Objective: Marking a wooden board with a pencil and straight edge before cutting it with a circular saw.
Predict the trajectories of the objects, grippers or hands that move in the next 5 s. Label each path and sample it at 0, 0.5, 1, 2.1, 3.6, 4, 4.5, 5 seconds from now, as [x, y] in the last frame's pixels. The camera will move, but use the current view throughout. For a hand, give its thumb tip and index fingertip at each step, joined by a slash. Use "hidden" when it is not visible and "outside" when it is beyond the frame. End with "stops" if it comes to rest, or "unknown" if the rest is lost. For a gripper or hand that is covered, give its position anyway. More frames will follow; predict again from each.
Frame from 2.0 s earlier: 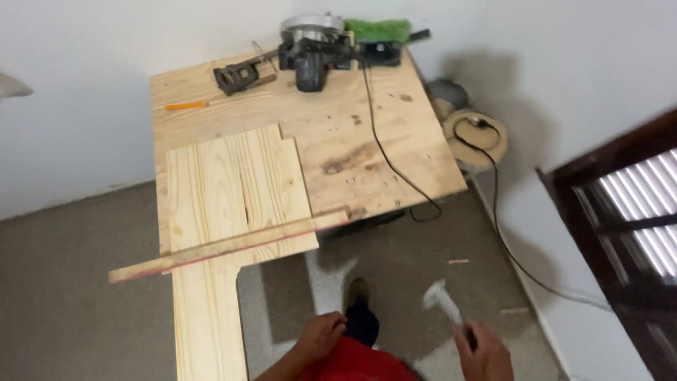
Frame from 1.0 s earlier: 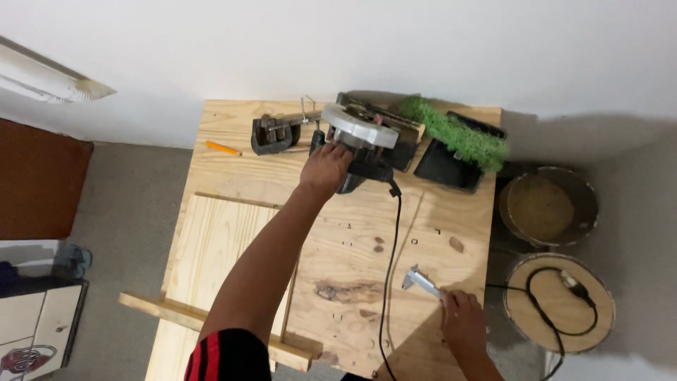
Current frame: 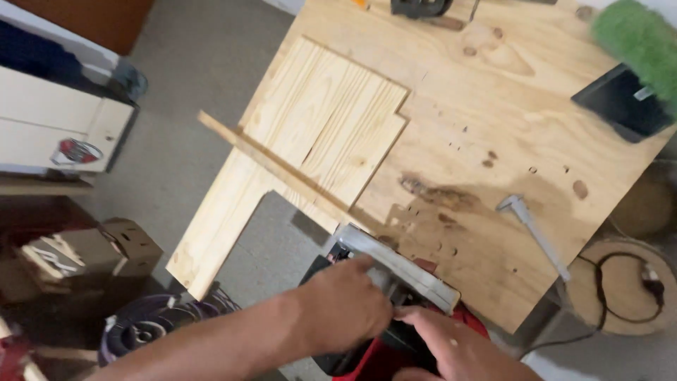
corded circular saw: [383, 296] [342, 324] [346, 293] [347, 282] [347, 282] [349, 282] [351, 281] [356, 276]
left hand: [360, 321]/[353, 328] [285, 371]/[310, 330] [320, 270]/[315, 263] [323, 267]/[322, 264] [302, 259]/[309, 262] [294, 202]/[301, 203] [314, 203]/[310, 200] [318, 199]/[310, 204]
right hand: [392, 360]/[382, 316] [329, 367]/[343, 326] [329, 346]/[343, 319] [330, 328]/[341, 316] [330, 327]/[341, 314] [332, 326]/[345, 313] [334, 330]/[343, 314] [340, 324]/[354, 301]

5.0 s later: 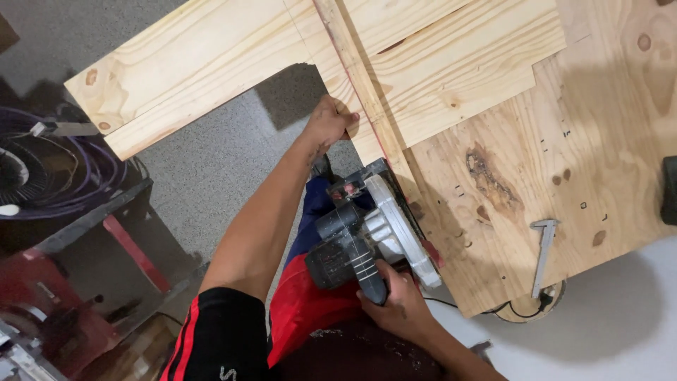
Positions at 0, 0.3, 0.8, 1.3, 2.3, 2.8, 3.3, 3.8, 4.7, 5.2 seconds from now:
left hand: [359, 115]/[348, 118] [357, 112]/[344, 113] [360, 155]/[358, 160] [360, 168]/[360, 172] [357, 170]/[363, 170] [363, 175]/[366, 176] [360, 169]/[362, 175] stops
right hand: [358, 293]/[369, 265] [353, 291]/[357, 263] [356, 292]/[357, 261] [355, 289]/[354, 262] [358, 297]/[360, 270] [365, 305]/[370, 272] [362, 297]/[367, 282] [359, 295]/[361, 274] [352, 294]/[355, 266] [351, 293]/[351, 267]

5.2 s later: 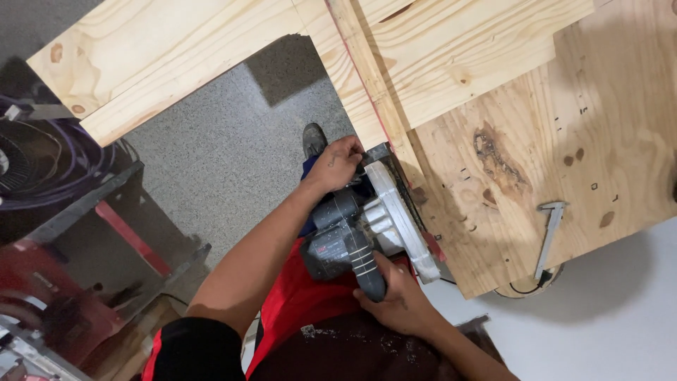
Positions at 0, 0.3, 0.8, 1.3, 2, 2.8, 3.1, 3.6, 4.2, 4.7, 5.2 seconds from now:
corded circular saw: [369, 222] [369, 221] [370, 221] [370, 220] [365, 215] stops
left hand: [358, 154]/[360, 158] [364, 156]/[361, 159] [368, 150]/[359, 161] [366, 149]/[359, 162] [358, 147]/[353, 159] [357, 143]/[351, 155] stops
right hand: [355, 289]/[354, 261] [354, 291]/[353, 267] [355, 291]/[352, 255] [357, 290]/[353, 266] [354, 287]/[356, 270] [347, 279]/[346, 245] [347, 278]/[344, 246] [346, 277]/[343, 256] [346, 278]/[345, 253] [347, 278]/[344, 248] [350, 278]/[348, 260]

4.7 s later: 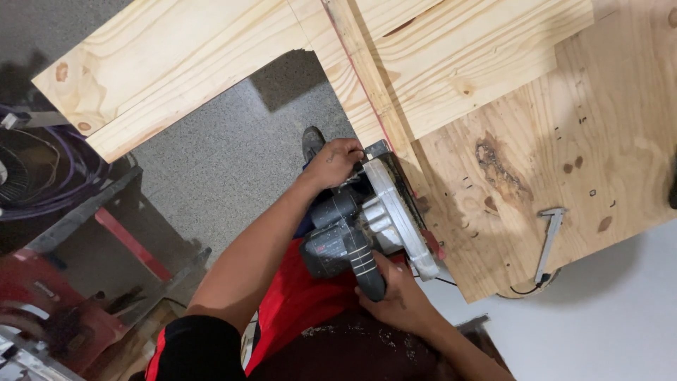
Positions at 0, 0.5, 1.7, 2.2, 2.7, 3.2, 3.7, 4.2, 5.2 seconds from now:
left hand: [362, 151]/[358, 163] [362, 151]/[357, 162] [362, 151]/[357, 162] [367, 186]/[355, 199] [359, 136]/[356, 142] [348, 116]/[406, 99] [349, 117]/[379, 106] [349, 120]/[387, 111] [359, 118]/[395, 103]
right hand: [355, 290]/[352, 259] [358, 289]/[356, 272] [358, 289]/[354, 267] [355, 290]/[352, 266] [358, 290]/[352, 262] [357, 291]/[351, 253] [356, 290]/[352, 259] stops

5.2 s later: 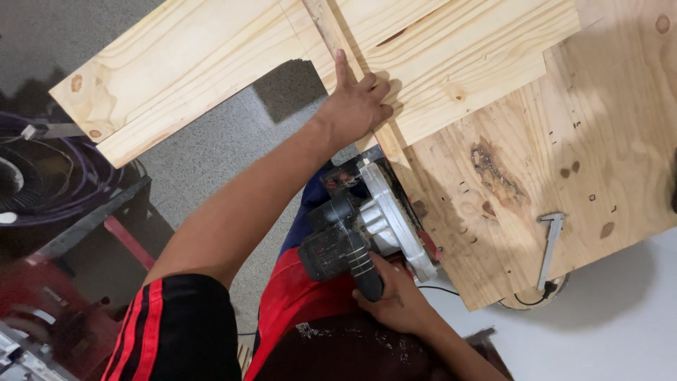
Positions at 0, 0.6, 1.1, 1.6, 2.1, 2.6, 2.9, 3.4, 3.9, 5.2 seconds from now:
corded circular saw: [365, 222] [362, 221] [365, 222] [361, 217] [357, 211] [364, 204] [373, 207] [372, 207] [357, 203] [353, 202]
left hand: [354, 124]/[389, 110] [331, 153]/[324, 174] [366, 211]/[348, 197] [352, 209]/[341, 201] [347, 203]/[335, 197] [341, 196]/[333, 195] [345, 194]/[335, 194] [348, 193]/[341, 193] [342, 196]/[329, 199] [342, 195]/[327, 197]
right hand: [352, 290]/[348, 261] [356, 292]/[350, 262] [356, 291]/[352, 265] [351, 287]/[347, 261] [347, 281]/[343, 266] [349, 281]/[343, 258] [355, 285]/[343, 259] [350, 277]/[346, 257] [346, 279]/[344, 267] [341, 274]/[334, 255]

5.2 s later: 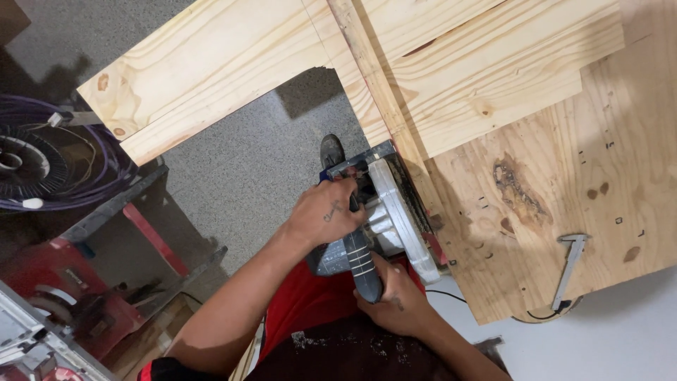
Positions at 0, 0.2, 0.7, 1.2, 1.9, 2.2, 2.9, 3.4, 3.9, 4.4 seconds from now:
corded circular saw: [372, 219] [372, 219] [372, 221] [374, 221] [373, 222] [375, 223] [380, 224] [378, 228] [365, 253] [336, 301]
left hand: [361, 211]/[347, 212] [363, 210]/[348, 212] [367, 213]/[351, 215] [371, 213]/[351, 215] [367, 213]/[349, 215] [366, 214]/[351, 216] [374, 211]/[356, 202] [367, 208]/[356, 207] [347, 243]/[328, 248] [306, 285]/[286, 280]
right hand: [357, 292]/[351, 271] [355, 291]/[351, 275] [356, 291]/[358, 284] [359, 292]/[357, 278] [357, 292]/[360, 281] [357, 291]/[358, 275] [358, 293]/[364, 285] [359, 291]/[361, 289] [337, 306]/[344, 275] [322, 331]/[327, 310]

